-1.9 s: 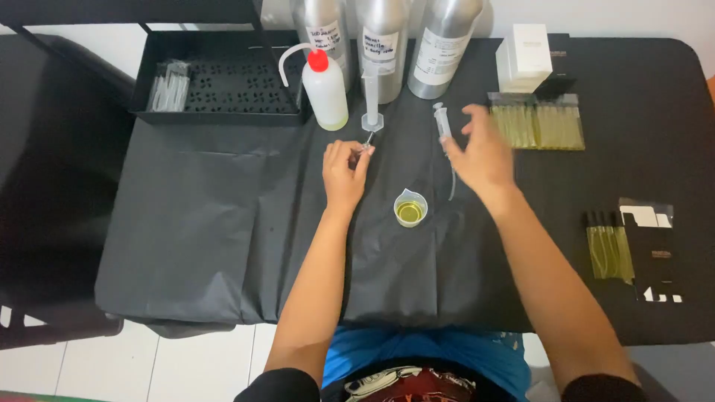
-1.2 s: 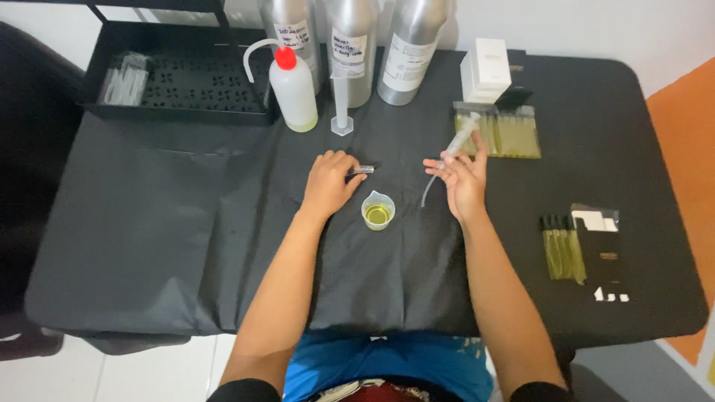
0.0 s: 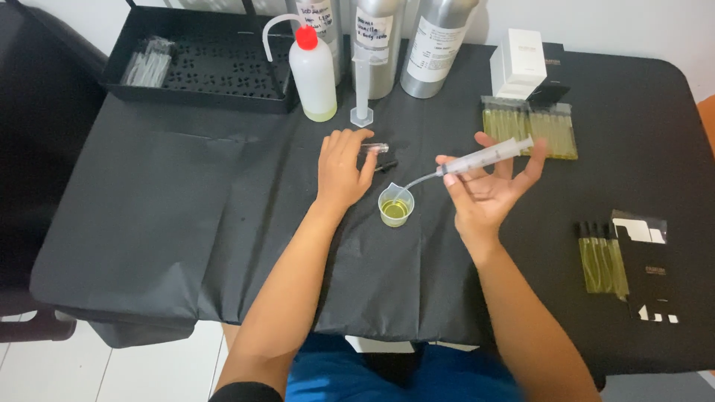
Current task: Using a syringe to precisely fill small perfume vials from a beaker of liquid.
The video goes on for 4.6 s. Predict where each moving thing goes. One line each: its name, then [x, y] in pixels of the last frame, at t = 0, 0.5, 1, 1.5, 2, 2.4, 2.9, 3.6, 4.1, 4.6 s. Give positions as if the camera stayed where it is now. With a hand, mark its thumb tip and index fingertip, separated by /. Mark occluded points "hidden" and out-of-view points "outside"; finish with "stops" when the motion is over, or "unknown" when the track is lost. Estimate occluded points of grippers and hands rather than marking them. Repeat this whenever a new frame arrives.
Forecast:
plastic syringe with tube: [480, 159] [443, 173] [443, 168] [453, 166] [447, 170] [452, 175] [459, 171] [468, 164] [460, 166] [455, 169]
small plastic beaker: [395, 207] [395, 207] [395, 207] [396, 202] [399, 198] [406, 199] stops
small glass perfume vial: [372, 148] [384, 173] [392, 151] [405, 172] [408, 175] [413, 178] [416, 175] stops
left hand: [375, 148]/[373, 136] [390, 165]/[388, 150] [391, 157]/[397, 151] [406, 228]/[403, 175] [409, 216]/[408, 183] [412, 219]/[414, 184] stops
right hand: [449, 173]/[547, 149] [419, 191]/[487, 158] [421, 189]/[489, 154] [437, 179]/[498, 150] [432, 181]/[464, 154] [435, 186]/[466, 158] [435, 183]/[483, 149] [458, 176]/[533, 146] [452, 176]/[493, 151] [449, 178]/[473, 147]

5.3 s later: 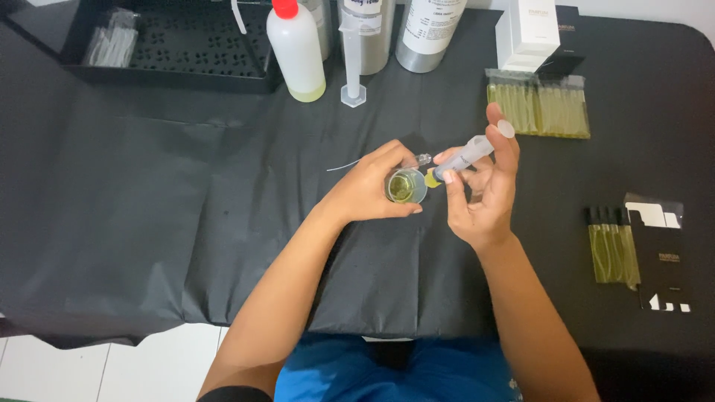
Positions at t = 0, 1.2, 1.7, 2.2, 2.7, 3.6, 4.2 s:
right hand: [452, 169]/[495, 126] [453, 177]/[481, 143] [448, 180]/[482, 141] [447, 183]/[482, 144] [448, 180]/[491, 137] [444, 185]/[484, 144] [458, 180]/[485, 140]

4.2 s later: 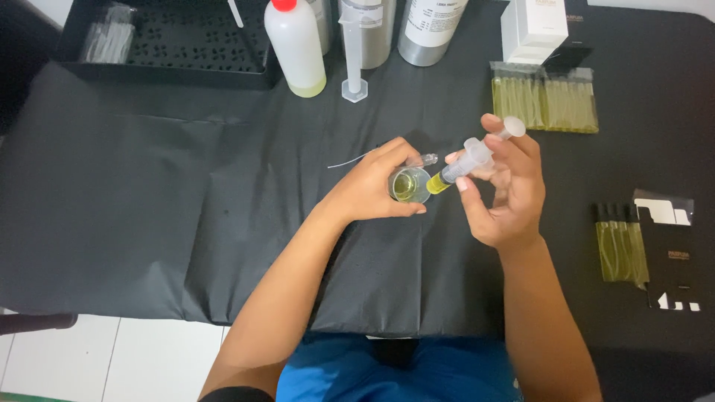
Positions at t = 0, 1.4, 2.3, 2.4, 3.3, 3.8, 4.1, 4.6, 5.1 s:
plastic syringe with tube: [468, 162] [471, 162] [470, 164] [469, 165] [523, 144] [530, 138] [530, 140] [552, 137] [571, 139]
small plastic beaker: [410, 184] [411, 185] [411, 184] [410, 185] [389, 174] [387, 174] [386, 174] [388, 182] [388, 182]
small glass perfume vial: [422, 161] [423, 161] [423, 160] [421, 161] [396, 147] [395, 145] [394, 145] [388, 139] [390, 146]
left hand: [422, 210]/[421, 168] [421, 210]/[420, 169] [422, 210]/[421, 168] [422, 211]/[422, 169] [407, 194]/[391, 160] [404, 196]/[387, 160] [406, 192]/[389, 160] [375, 141]/[382, 145] [379, 147]/[383, 149]
right hand: [462, 177]/[491, 136] [462, 175]/[504, 130] [460, 177]/[500, 135] [459, 178]/[498, 137] [500, 155]/[608, 139] [514, 145]/[629, 135] [514, 146]/[629, 136] [537, 143]/[658, 143] [560, 141]/[678, 160]

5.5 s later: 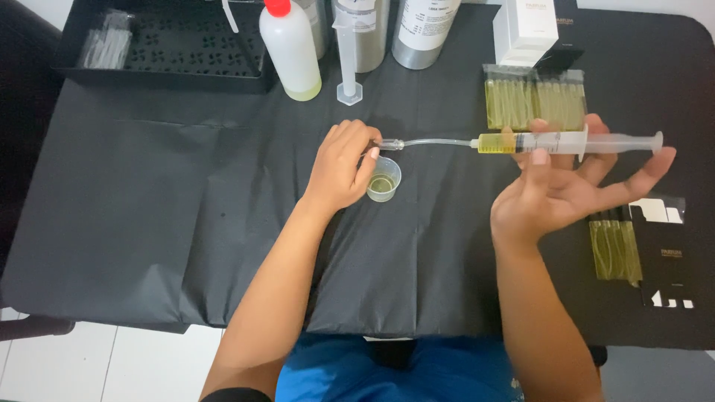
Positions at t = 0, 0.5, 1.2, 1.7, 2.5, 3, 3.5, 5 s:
plastic syringe with tube: [559, 143] [530, 159] [522, 158] [523, 156] [516, 159] [492, 162] [463, 157] [461, 160]
small glass perfume vial: [384, 144] [388, 143] [390, 146] [390, 144] [384, 136] [375, 129] [363, 125] [359, 122]
left hand: [373, 146]/[378, 148] [379, 146]/[387, 148] [380, 149]/[388, 151] [380, 149]/[390, 149] [375, 143]/[385, 139] [370, 137]/[379, 134] [362, 131]/[367, 124] [358, 128]/[364, 120]
right hand: [543, 146]/[662, 166] [513, 168]/[626, 186] [506, 165]/[603, 176] [513, 165]/[597, 177] [509, 166]/[582, 185] [497, 179]/[579, 172] [472, 180]/[482, 180] [470, 183]/[484, 193]

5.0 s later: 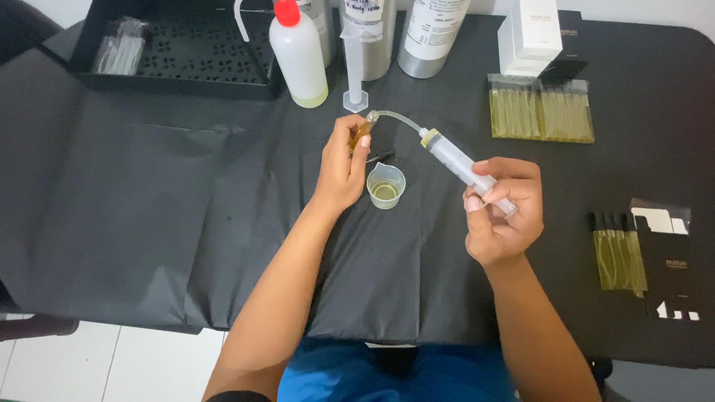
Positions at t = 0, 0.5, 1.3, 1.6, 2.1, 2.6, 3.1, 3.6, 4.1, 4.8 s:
plastic syringe with tube: [464, 168] [464, 168] [467, 169] [471, 169] [500, 171] [501, 169] [487, 171] [483, 175] [462, 162] [408, 117]
small glass perfume vial: [363, 130] [364, 130] [363, 131] [363, 131] [363, 129] [348, 121] stops
left hand: [363, 135]/[368, 128] [362, 135]/[369, 128] [362, 135]/[369, 129] [362, 137]/[369, 130] [363, 137]/[366, 128] [348, 127]/[354, 122] stops
right hand: [472, 190]/[486, 200] [476, 189]/[491, 204] [480, 192]/[492, 209] [484, 193]/[501, 205] [524, 187]/[555, 187] [524, 173]/[567, 168] [504, 178]/[516, 176] [495, 185]/[519, 176] [476, 166]/[490, 150] [417, 107]/[413, 71]

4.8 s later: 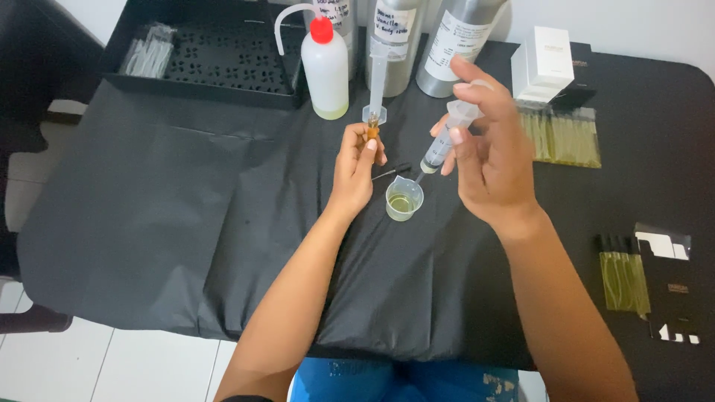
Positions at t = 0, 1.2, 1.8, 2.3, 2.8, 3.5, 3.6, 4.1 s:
plastic syringe with tube: [448, 136] [434, 131] [441, 133] [439, 136] [427, 145] [422, 147] [422, 145] [435, 134]
right hand: [458, 127]/[457, 95] [446, 122]/[441, 97] [454, 124]/[437, 103] [442, 134]/[438, 117] [432, 148]/[425, 116] [427, 150]/[418, 123] [428, 150]/[423, 126] [444, 130]/[449, 107]

